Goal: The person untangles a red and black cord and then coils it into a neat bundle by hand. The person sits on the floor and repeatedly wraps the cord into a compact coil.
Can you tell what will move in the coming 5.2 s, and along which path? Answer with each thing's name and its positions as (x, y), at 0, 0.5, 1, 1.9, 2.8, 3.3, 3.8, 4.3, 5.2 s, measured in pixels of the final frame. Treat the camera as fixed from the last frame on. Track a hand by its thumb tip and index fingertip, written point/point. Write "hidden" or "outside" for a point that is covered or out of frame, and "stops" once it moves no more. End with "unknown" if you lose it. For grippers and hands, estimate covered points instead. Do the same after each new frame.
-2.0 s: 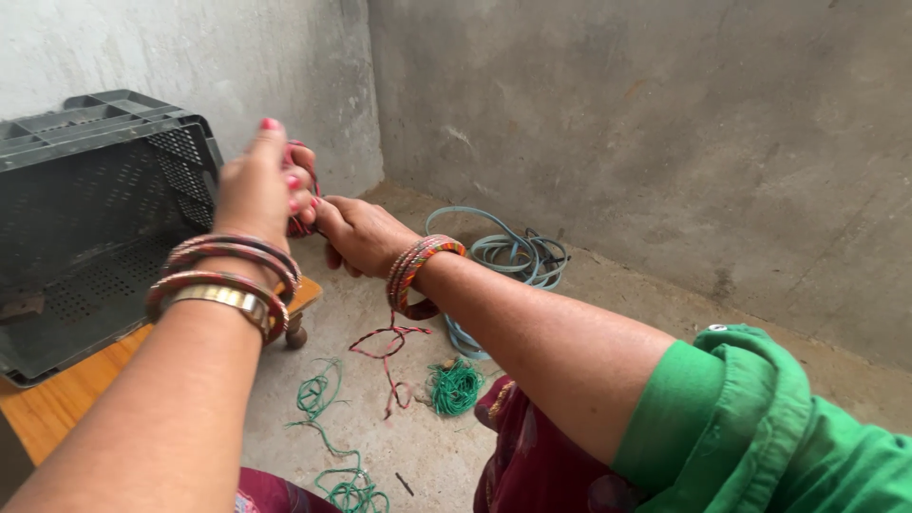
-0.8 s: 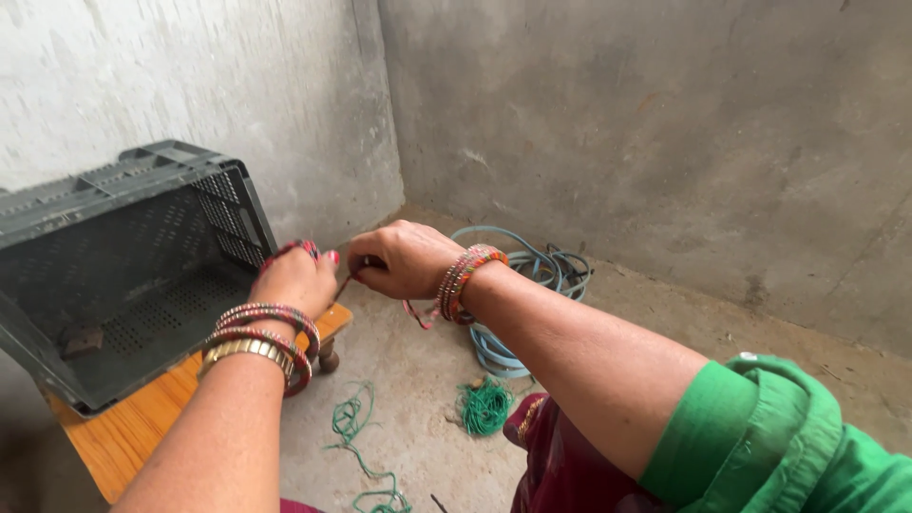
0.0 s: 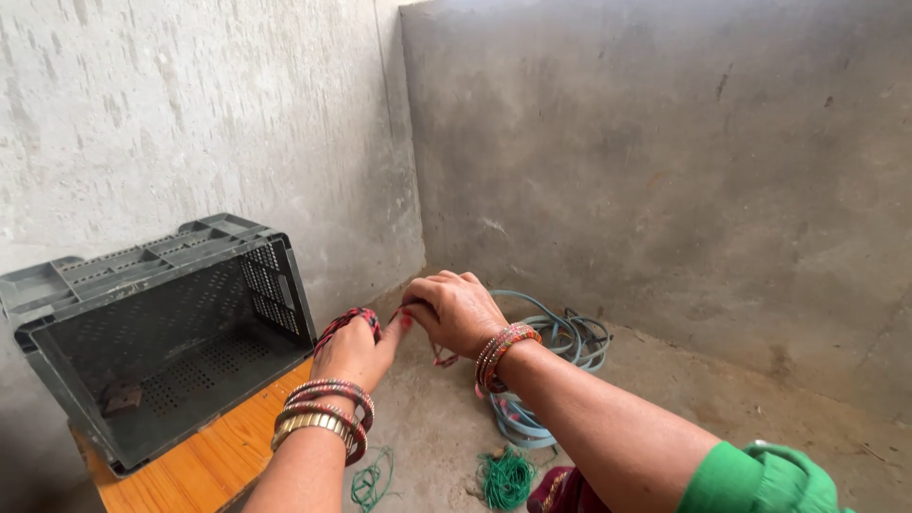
red and black cord: (351, 319) (375, 309) (344, 298) (337, 295) (268, 319) (333, 310) (411, 315) (346, 322) (350, 328)
left hand: (401, 322)/(371, 341) (393, 304)/(387, 343) (356, 281)/(373, 313) (329, 291)/(354, 324) (240, 318)/(271, 328) (321, 285)/(335, 311) (404, 275)/(409, 312) (294, 282)/(322, 293) (323, 284)/(337, 295)
right hand: (407, 311)/(409, 305) (412, 313)/(412, 308) (431, 308)/(434, 312) (433, 300)/(435, 304) (493, 290)/(506, 292) (460, 323)/(469, 316) (412, 357)/(400, 351) (431, 332)/(430, 347) (384, 347)/(403, 352)

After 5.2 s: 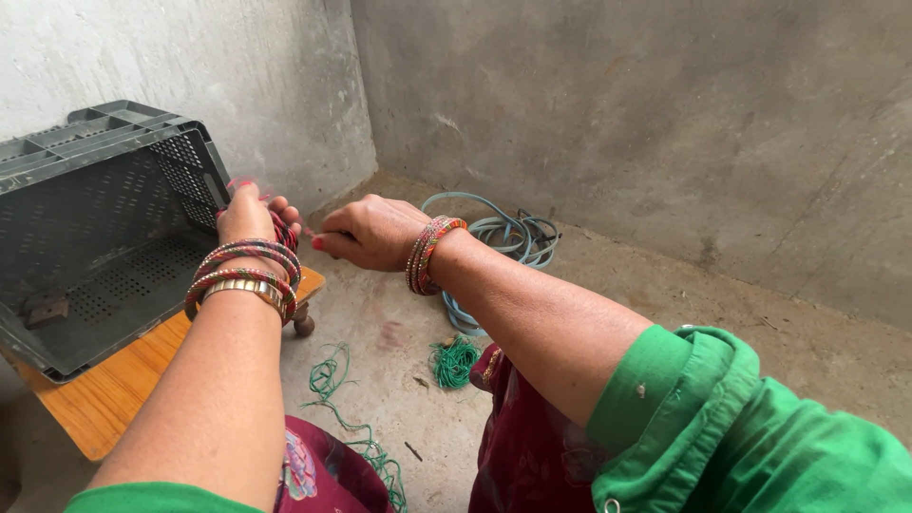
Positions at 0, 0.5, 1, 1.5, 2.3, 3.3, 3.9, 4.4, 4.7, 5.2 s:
red and black cord: (281, 228) (289, 191) (291, 210) (334, 231) (328, 230) (339, 204) (340, 217) (345, 215) (341, 212) (305, 187)
left hand: (246, 184)/(264, 196) (269, 148)/(285, 159) (320, 175)/(327, 224) (352, 190)/(352, 236) (349, 190)/(352, 205) (343, 168)/(342, 180) (355, 188)/(368, 187) (359, 187)/(370, 191) (353, 178)/(356, 182) (293, 152)/(297, 142)
right hand: (315, 243)/(338, 249) (340, 268)/(357, 267) (333, 222)/(331, 209) (351, 208)/(350, 213) (373, 190)/(364, 190) (365, 224)/(369, 210) (366, 219)/(372, 204) (364, 220)/(369, 210) (384, 221)/(374, 212) (371, 226)/(365, 226)

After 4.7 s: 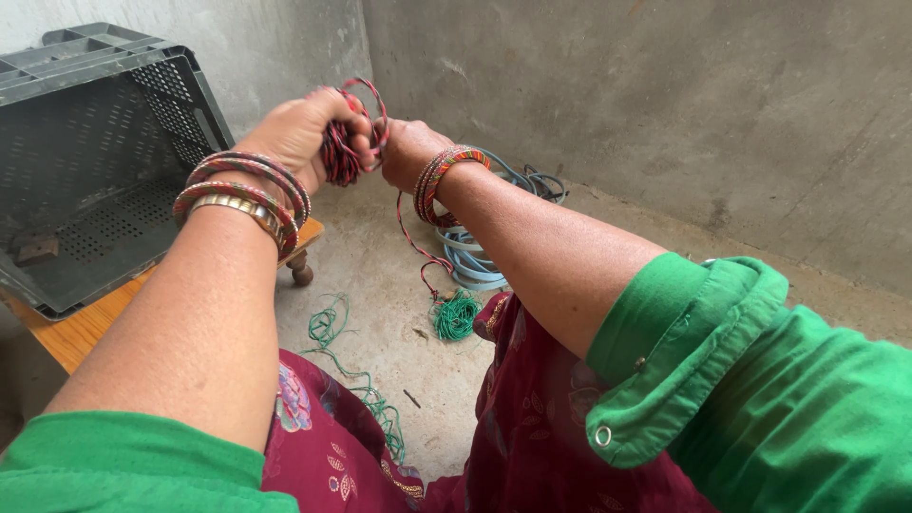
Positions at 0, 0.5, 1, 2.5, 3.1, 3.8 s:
red and black cord: (339, 148) (300, 120) (317, 127) (322, 124) (305, 97) (311, 130)
left hand: (352, 108)/(355, 113) (287, 78)/(291, 69) (327, 111)/(319, 89) (309, 65)/(320, 76) (308, 62)/(323, 73) (362, 137)/(349, 177)
right hand: (385, 163)/(374, 153) (371, 167)/(365, 168) (364, 115)/(355, 119) (348, 127)/(358, 155) (332, 171)/(343, 173) (364, 147)/(368, 135)

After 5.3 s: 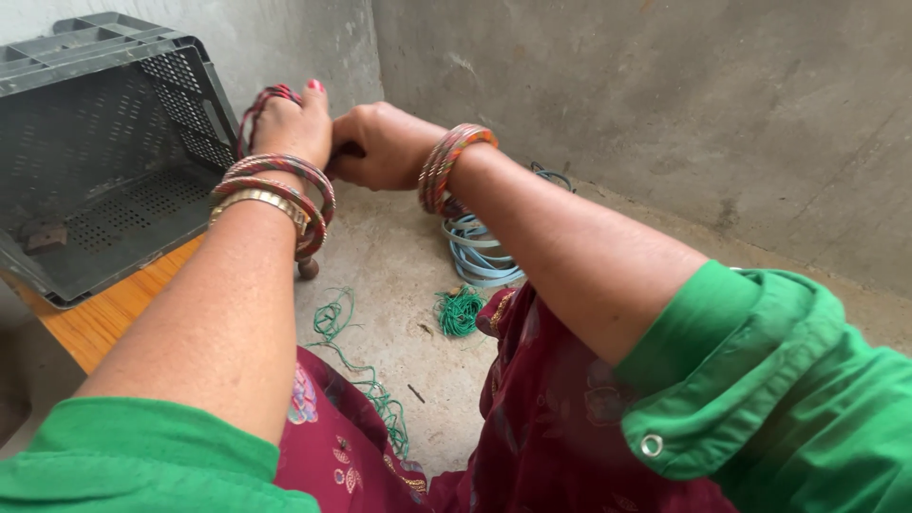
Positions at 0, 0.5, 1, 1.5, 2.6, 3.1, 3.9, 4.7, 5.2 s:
red and black cord: (268, 103) (313, 116) (340, 141) (333, 164) (330, 134) (313, 111) (260, 90) (301, 75) (311, 76)
left hand: (311, 81)/(298, 114) (332, 85)/(342, 147) (339, 94)/(342, 167) (362, 131)/(358, 160) (344, 110)/(350, 123) (310, 90)/(301, 93) (247, 21)/(314, 74) (330, 39)/(352, 80) (348, 78)/(344, 90)
right hand: (332, 167)/(329, 160) (346, 136)/(346, 130) (351, 132)/(350, 141) (358, 121)/(354, 126) (361, 112)/(361, 106) (340, 116)/(314, 100) (321, 103)/(328, 122) (339, 107)/(353, 116) (328, 144)/(351, 100)

